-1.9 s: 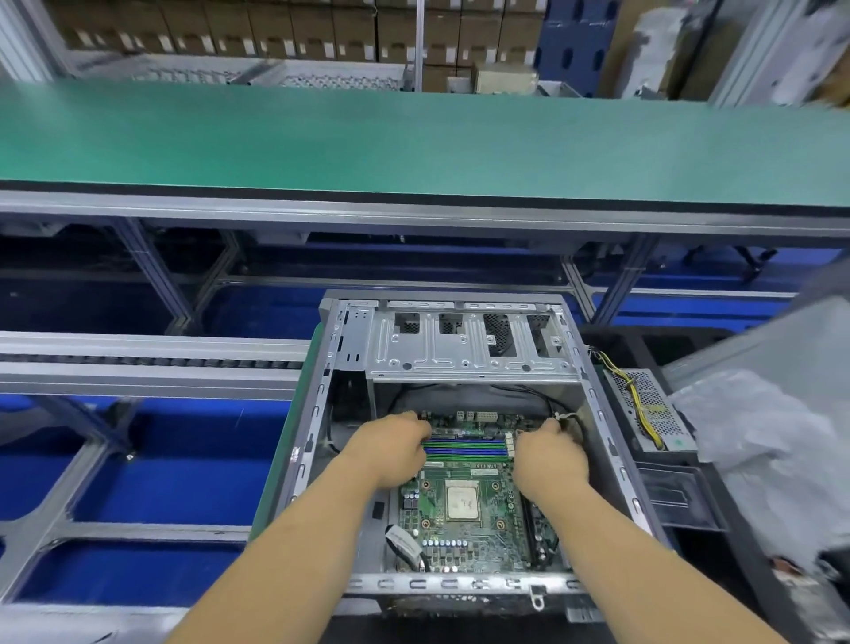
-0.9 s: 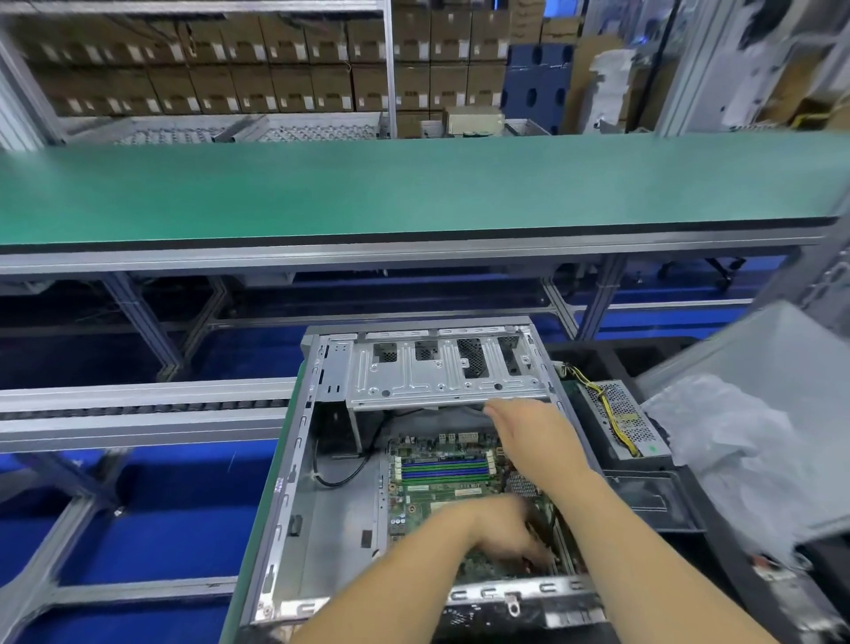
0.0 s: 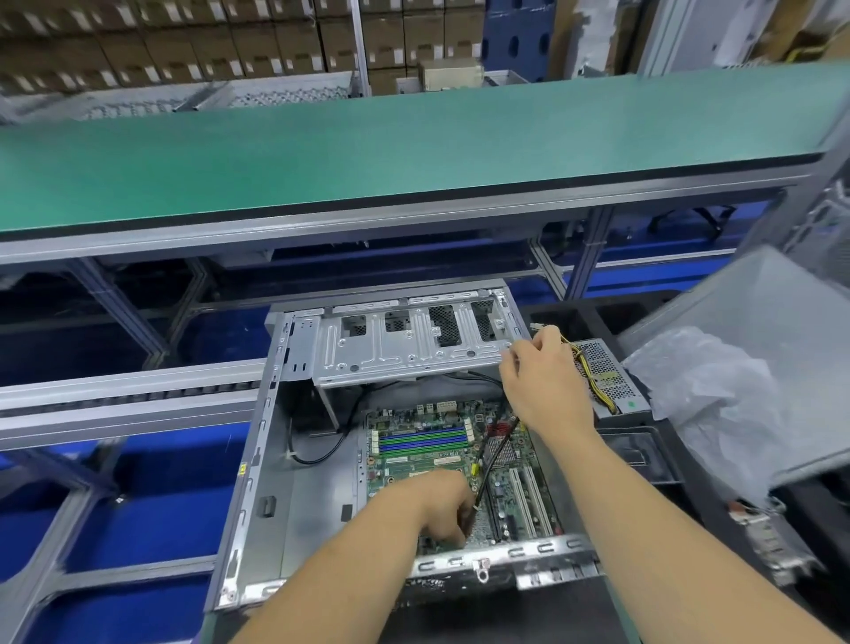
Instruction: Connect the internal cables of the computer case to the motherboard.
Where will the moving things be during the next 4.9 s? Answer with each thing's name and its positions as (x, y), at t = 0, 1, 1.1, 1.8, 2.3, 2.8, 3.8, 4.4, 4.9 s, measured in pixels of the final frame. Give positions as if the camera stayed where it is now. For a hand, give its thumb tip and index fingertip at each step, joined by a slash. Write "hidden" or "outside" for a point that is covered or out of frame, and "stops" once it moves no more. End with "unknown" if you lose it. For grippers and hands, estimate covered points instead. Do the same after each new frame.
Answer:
long black cable: (487, 470) (532, 452) (534, 450) (527, 459) (531, 462) (536, 464) (547, 461) stops
left hand: (461, 542)/(460, 530) (544, 512)/(553, 508) (548, 511)/(551, 509) (559, 525)/(555, 517) (556, 530)/(557, 520) (566, 534)/(543, 524) (561, 537)/(529, 526) stops

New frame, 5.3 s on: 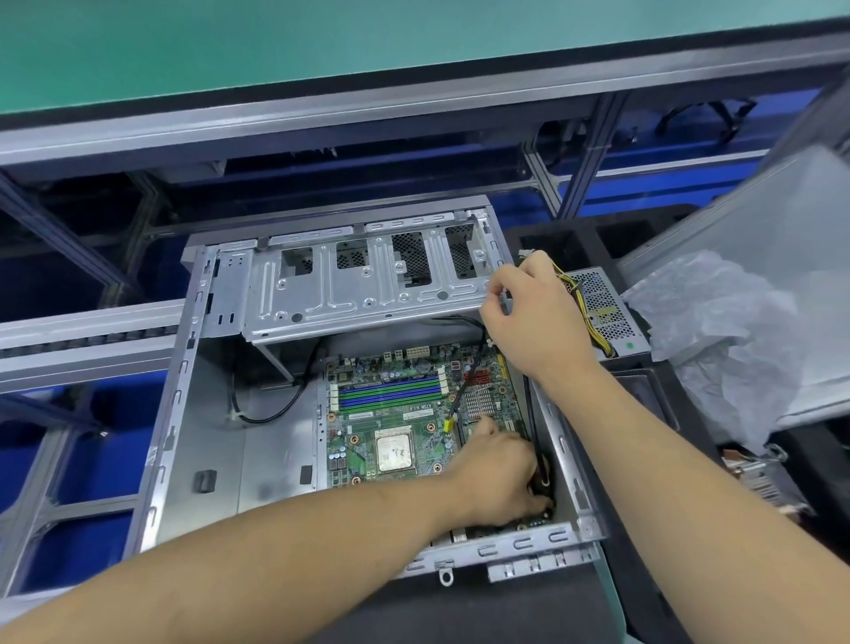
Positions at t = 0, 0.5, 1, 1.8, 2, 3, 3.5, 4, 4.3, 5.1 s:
black cable with yellow connector: (465, 385) (465, 385) (465, 385) (475, 369) (468, 381) (479, 391) (372, 359) (356, 388) (337, 390) (374, 399)
long black cable: (530, 416) (527, 418) (528, 418) (524, 381) stops
left hand: (548, 496)/(512, 493) (544, 495)/(508, 492) (547, 503)/(508, 497) (514, 456)/(501, 452) (438, 424)/(436, 426) (473, 420)/(483, 411) (375, 350)/(384, 356) (284, 444)/(290, 446) (297, 416)/(293, 419) (331, 435)/(320, 446)
right hand: (490, 294)/(495, 298) (489, 293)/(494, 297) (490, 293)/(495, 297) (497, 288)/(496, 292) (504, 302)/(496, 295) (501, 302)/(496, 301) (504, 302)/(497, 304) (452, 347)/(462, 356) (388, 371)/(381, 355) (435, 342)/(436, 348)

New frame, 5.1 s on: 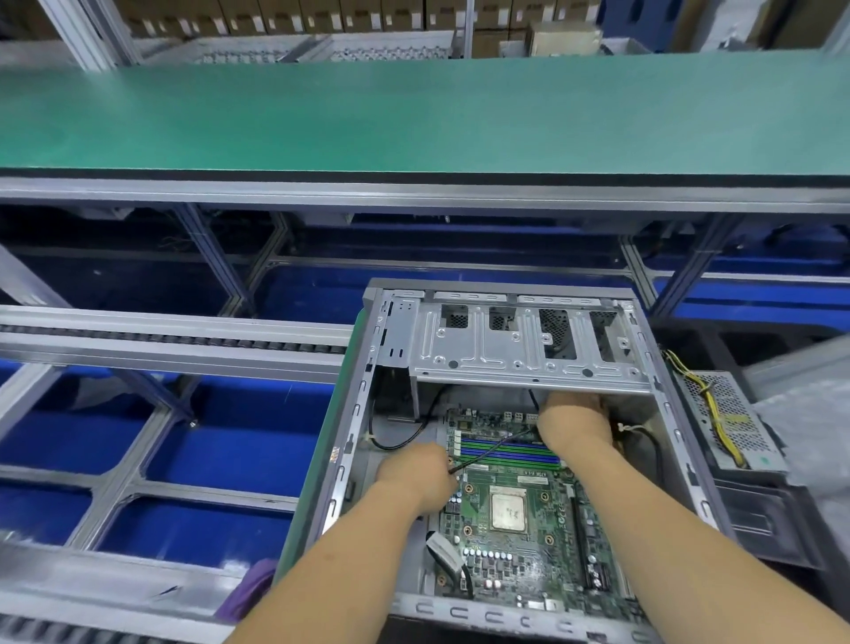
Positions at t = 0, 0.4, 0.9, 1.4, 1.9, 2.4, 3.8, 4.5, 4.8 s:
black cable with yellow connector: (485, 453) (481, 449) (483, 429) (569, 511) (569, 511) hidden hidden hidden hidden
black cable with green connector: (417, 433) (417, 433) (417, 433) (452, 421) (459, 413) (429, 407) stops
left hand: (449, 477)/(437, 485) (420, 470)/(416, 432) (474, 431)/(461, 448) (398, 433)/(408, 436) (413, 449)/(431, 433) (437, 455)/(427, 435) (443, 463)/(429, 442) stops
right hand: (554, 411)/(553, 417) (513, 421)/(520, 414) (484, 434)/(492, 390) (518, 439)/(499, 429) (547, 442)/(540, 416) (460, 441)/(455, 436) (459, 416)/(457, 419) stops

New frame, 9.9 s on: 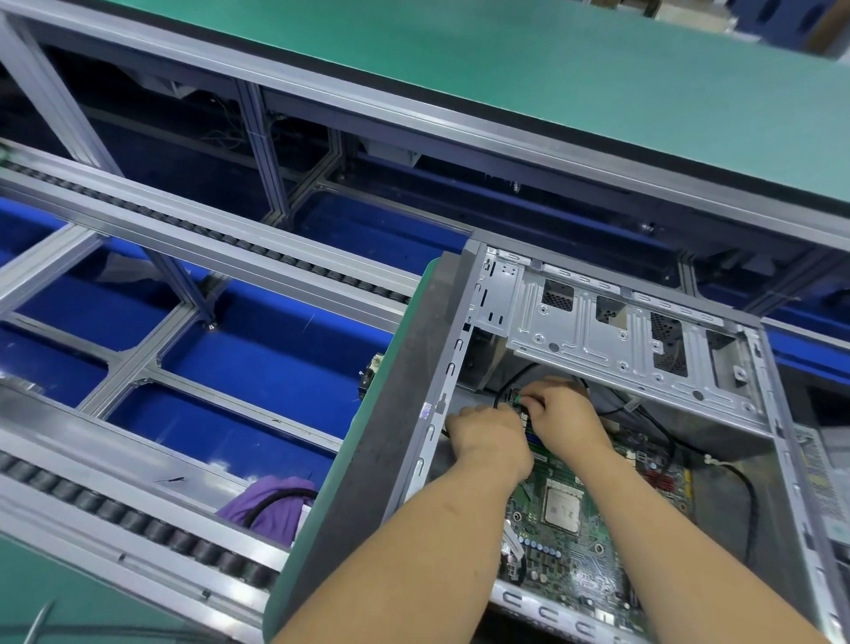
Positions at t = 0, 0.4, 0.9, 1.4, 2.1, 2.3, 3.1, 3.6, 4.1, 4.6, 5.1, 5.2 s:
left hand: (504, 449)/(494, 416) (504, 449)/(493, 414) (503, 451)/(494, 416) (505, 450)/(493, 414) (505, 450)/(493, 415) (505, 449)/(495, 415) (507, 447)/(495, 415) (508, 449)/(494, 414) (507, 451)/(494, 415) (505, 454)/(494, 432) (510, 451)/(488, 436) (510, 450)/(488, 435)

